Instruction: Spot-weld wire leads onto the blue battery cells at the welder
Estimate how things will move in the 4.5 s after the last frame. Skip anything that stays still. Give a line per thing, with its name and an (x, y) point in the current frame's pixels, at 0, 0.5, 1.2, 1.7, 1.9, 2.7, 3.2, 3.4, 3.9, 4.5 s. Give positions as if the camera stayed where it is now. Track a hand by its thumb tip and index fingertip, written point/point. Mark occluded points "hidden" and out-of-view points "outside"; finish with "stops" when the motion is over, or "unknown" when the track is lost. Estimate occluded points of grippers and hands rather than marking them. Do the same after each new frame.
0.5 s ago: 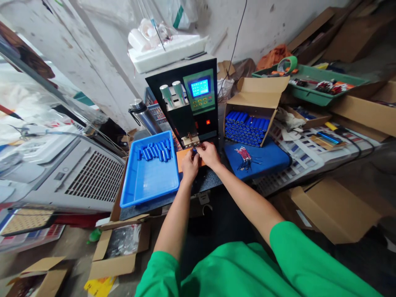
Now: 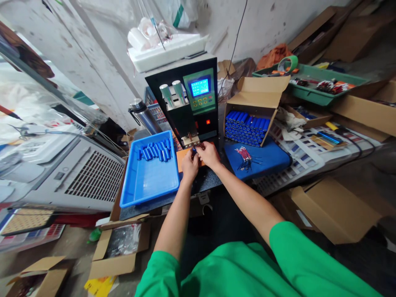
blue battery cell: (194, 151) (193, 151) (195, 151) (198, 154) (198, 154) (251, 118) (249, 117) hidden hidden hidden
right hand: (197, 146)/(197, 150) (196, 146)/(198, 149) (202, 151)/(202, 148) (199, 154)/(197, 147) (198, 154)/(196, 151) (246, 117)/(246, 114) (245, 117)/(245, 114) (245, 127)/(242, 123) (235, 145)/(233, 146) (241, 132)/(241, 134)

